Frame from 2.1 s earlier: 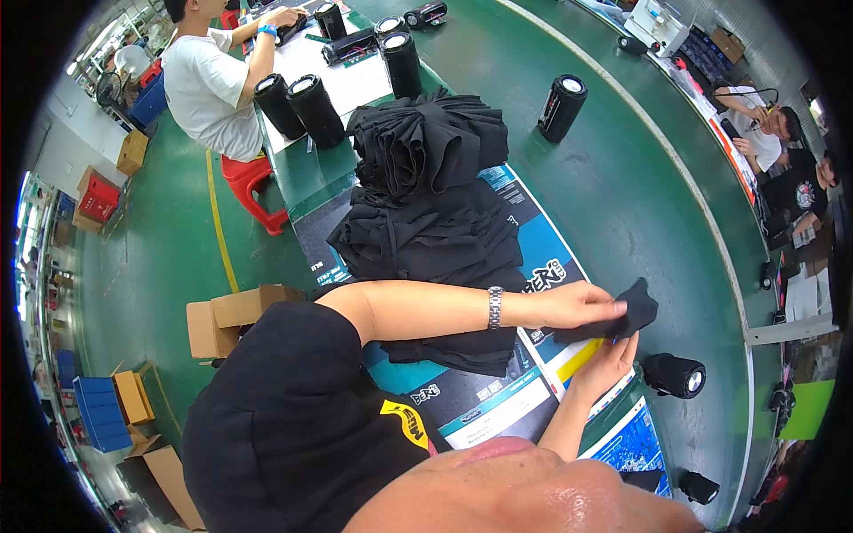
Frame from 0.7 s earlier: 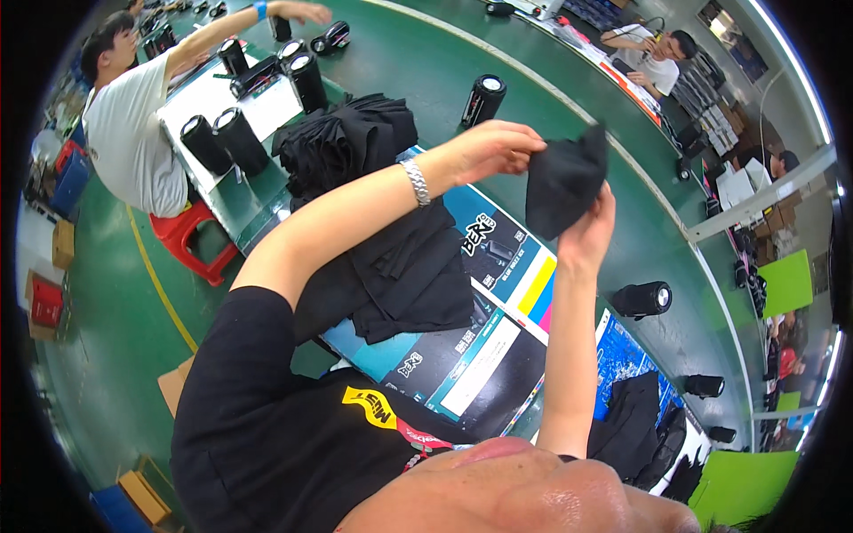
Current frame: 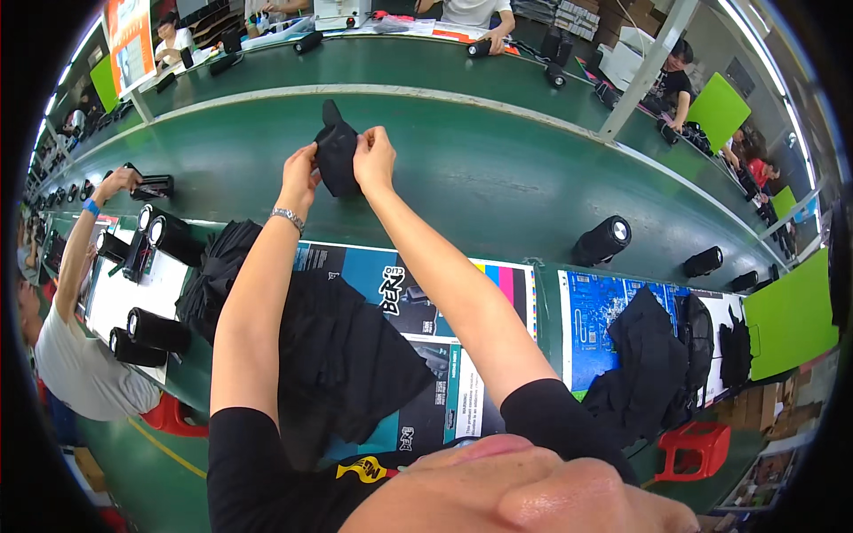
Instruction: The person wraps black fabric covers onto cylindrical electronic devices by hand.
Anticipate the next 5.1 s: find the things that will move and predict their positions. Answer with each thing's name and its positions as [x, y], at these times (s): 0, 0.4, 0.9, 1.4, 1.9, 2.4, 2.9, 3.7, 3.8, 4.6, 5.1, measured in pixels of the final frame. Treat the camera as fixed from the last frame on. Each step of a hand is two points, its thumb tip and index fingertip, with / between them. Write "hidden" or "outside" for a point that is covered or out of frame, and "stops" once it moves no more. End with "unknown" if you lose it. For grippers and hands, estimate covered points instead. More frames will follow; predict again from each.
black cylindrical speaker: [275, 178] [275, 178] [275, 178] [453, 205] [478, 205] [510, 209] [513, 204] [500, 209] [496, 206] [512, 218] [547, 211]
black fabric cover: [337, 151] [428, 163] [445, 183] [447, 197] [474, 204] [484, 202] [500, 186] [494, 187] [492, 182] [508, 223] [545, 212]
left hand: [313, 140]/[317, 143] [401, 159]/[406, 171] [436, 151]/[440, 171] [434, 184]/[439, 181] [454, 197]/[443, 186] [504, 205]/[488, 172] [465, 192]/[458, 180] [508, 173]/[498, 168] [508, 178]/[500, 172] [500, 168]/[521, 191] [463, 194]/[460, 193]
right hand: [361, 132]/[366, 135] [447, 149]/[442, 152] [469, 188]/[466, 194] [476, 199]/[475, 202] [491, 217]/[492, 218] [501, 211]/[502, 216] [504, 195]/[498, 183] [474, 219]/[493, 193] [473, 219]/[491, 192] [533, 186]/[518, 188] [586, 198]/[568, 201]

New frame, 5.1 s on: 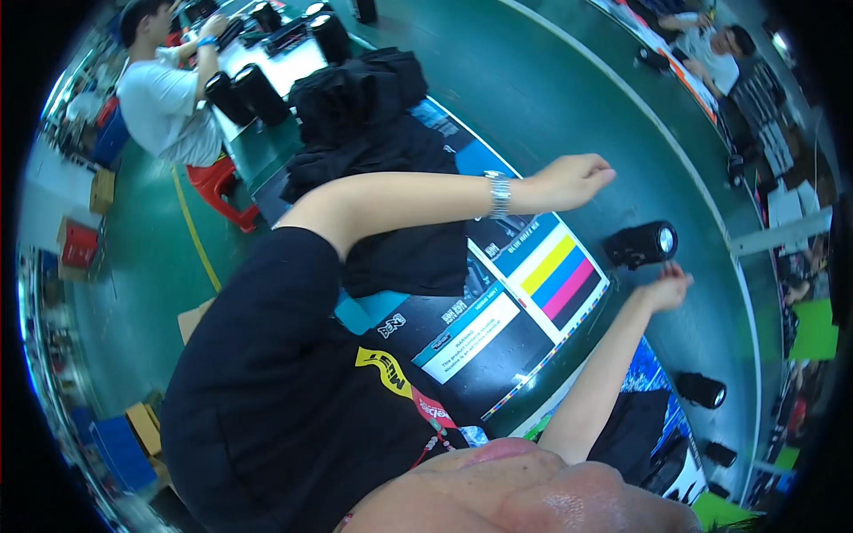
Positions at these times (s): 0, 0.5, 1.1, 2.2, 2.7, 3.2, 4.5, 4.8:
black cylindrical speaker: [261, 95] [261, 95] [255, 110] [608, 180] [631, 214] stops
black fabric cover: hidden hidden [407, 253] [421, 250] [431, 253] [495, 236] [503, 239] [522, 233]
left hand: [601, 170]/[598, 170] [284, 95]/[279, 79] [248, 105]/[251, 72] [616, 153]/[587, 114] [626, 125]/[585, 109] [520, 216]/[524, 198] [513, 187]/[522, 198] [523, 225]/[533, 200]
right hand: [688, 267]/[672, 257] [426, 249]/[443, 210] [441, 241]/[456, 239] [440, 238]/[461, 233] [452, 237]/[466, 231] [544, 219]/[538, 216] [506, 226]/[519, 222] [545, 224]/[547, 223]

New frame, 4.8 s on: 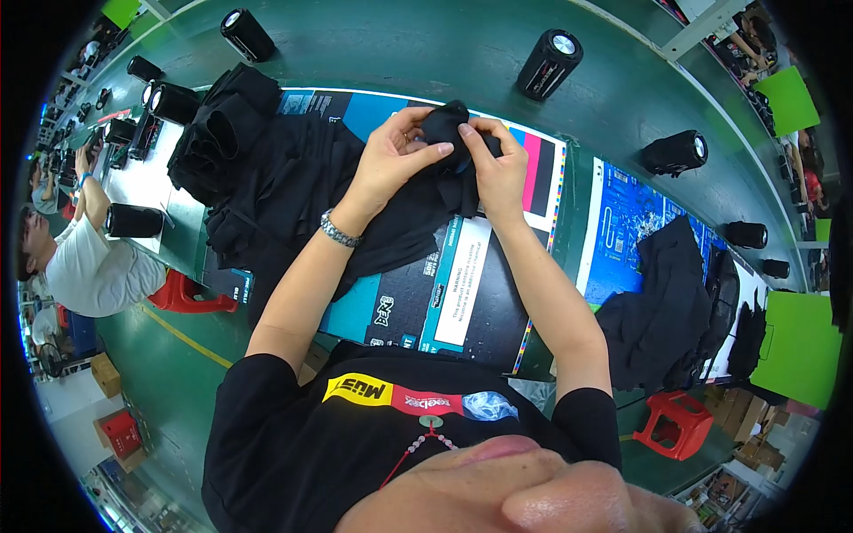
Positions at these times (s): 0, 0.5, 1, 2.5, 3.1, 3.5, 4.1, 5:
black cylindrical speaker: [549, 64] [549, 64] [549, 64] [549, 64] [549, 64] [609, 94] [591, 92] [603, 93]
black fabric cover: [446, 149] [449, 127] [448, 150] [601, 72] [552, 64] [573, 104] [560, 89] [562, 101]
black fabric cover: hidden hidden hidden hidden [563, 138] [583, 170] [576, 167] [582, 184]
left hand: [443, 141]/[441, 112] [443, 133]/[444, 121] [432, 125]/[450, 116] [585, 46]/[589, 52] [535, 48]/[532, 61] [586, 66]/[591, 86] [533, 73]/[542, 74] [564, 31]/[588, 60]
right hand: [466, 128]/[468, 126] [476, 126]/[483, 129] [462, 127]/[451, 113] [630, 69]/[627, 68] [566, 82]/[566, 88] [588, 111]/[582, 116] [576, 111]/[573, 114] [573, 116]/[570, 114]

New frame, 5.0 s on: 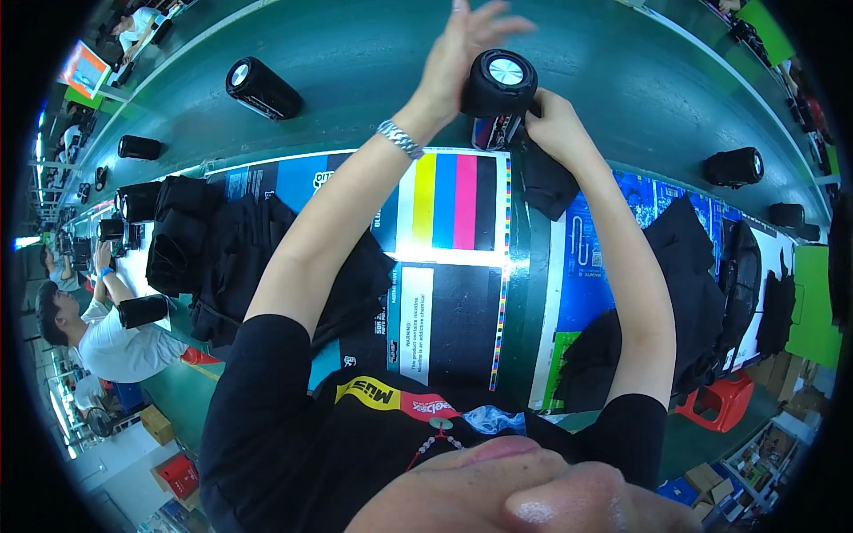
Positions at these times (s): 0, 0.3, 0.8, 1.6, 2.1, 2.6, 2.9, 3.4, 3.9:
black cylindrical speaker: [498, 97] [495, 84] [477, 63] [580, 95] [615, 124] [603, 130] [618, 112] [610, 115] [675, 299]
black fabric cover: [498, 93] [496, 79] [475, 60] [582, 80] [657, 111] [604, 125] [615, 117] [607, 119] [670, 294]
black fabric cover: [549, 181] [547, 183] [514, 197] [537, 165] [561, 158] [583, 148] [595, 143] [611, 136] [472, 208]
left hand: [468, 10]/[514, 34] [463, 27]/[523, 65] [432, 21]/[490, 12] [540, 48]/[525, 52] [569, 63]/[569, 55] [554, 23]/[589, 52] [559, 28]/[599, 67] [554, 45]/[570, 64] [476, 192]/[478, 171]
right hand: [521, 104]/[521, 100] [520, 111]/[518, 104] [547, 79]/[517, 88] [518, 96]/[564, 68] [543, 88]/[568, 72] [612, 53]/[594, 62] [644, 58]/[614, 69] [666, 87]/[645, 94] [510, 129]/[500, 141]

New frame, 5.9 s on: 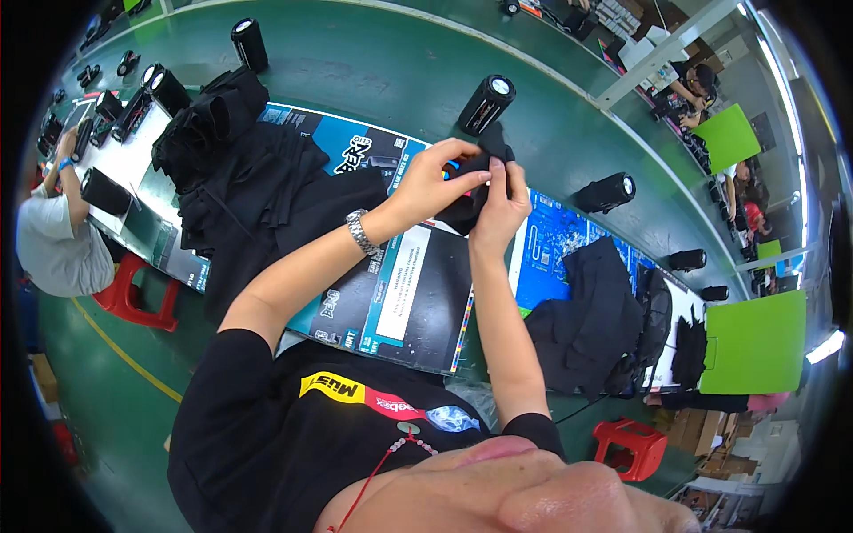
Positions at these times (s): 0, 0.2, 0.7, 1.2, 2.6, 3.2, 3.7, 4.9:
black cylindrical speaker: [485, 104] [485, 104] [485, 104] hidden [531, 152] [535, 140] [516, 127] [536, 157]
black fabric cover: [485, 163] [473, 158] [439, 178] [516, 129] [536, 143] [531, 142] [512, 113] [546, 146]
black fabric cover: hidden [498, 200] [453, 252] [524, 181] [545, 190] [526, 185] hidden [578, 202]
left hand: [475, 161]/[476, 151] [459, 145]/[470, 146] [420, 144]/[435, 143] [502, 102]/[508, 104] [533, 121]/[531, 128] [531, 91]/[551, 118] [462, 64]/[469, 71] [545, 91]/[549, 94]
right hand: [508, 161]/[499, 160] [527, 145]/[504, 134] [448, 190]/[447, 185] [550, 129]/[550, 131] [548, 151]/[543, 155] [547, 145]/[540, 153] [516, 123]/[544, 107] [570, 152]/[567, 152]

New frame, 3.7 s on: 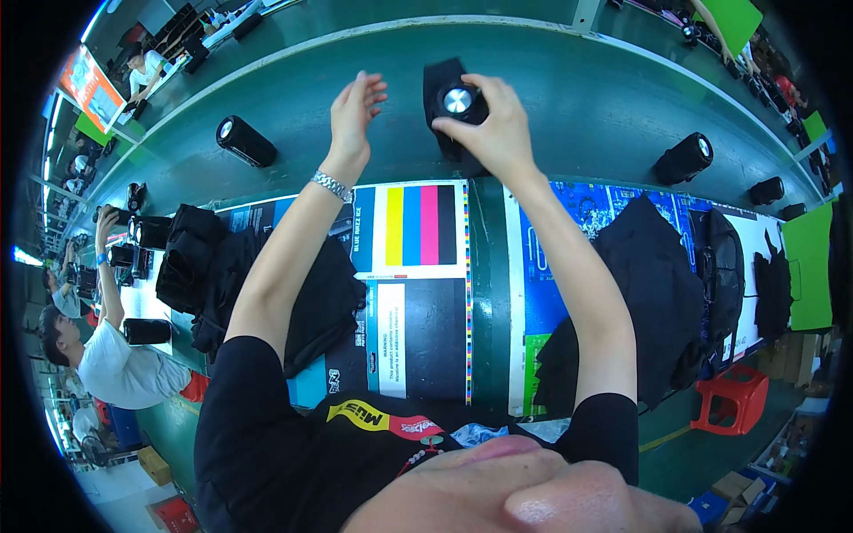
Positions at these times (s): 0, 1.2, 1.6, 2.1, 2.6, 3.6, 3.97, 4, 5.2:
black cylindrical speaker: [457, 117] [514, 131] [516, 133] [578, 146] stops
black fabric cover: [448, 101] [519, 112] [517, 138] [577, 148] stops
black fabric cover: hidden [584, 167] [580, 166] [575, 164] [438, 181] [312, 244] [331, 278] [326, 274] [380, 94]
left hand: [367, 77]/[386, 76] [462, 60]/[478, 57] [486, 78]/[527, 100] [467, 91]/[484, 102] [424, 176]/[426, 166] [287, 226]/[300, 204] [296, 255]/[321, 239] [293, 248]/[320, 233] [361, 62]/[372, 75]
right hand: [449, 116]/[476, 78] [550, 109]/[550, 108] [539, 87]/[522, 101] [613, 118]/[592, 129] [471, 133]/[452, 135] [319, 232]/[309, 222] [340, 267]/[328, 266] [340, 252]/[331, 250] [403, 77]/[399, 84]

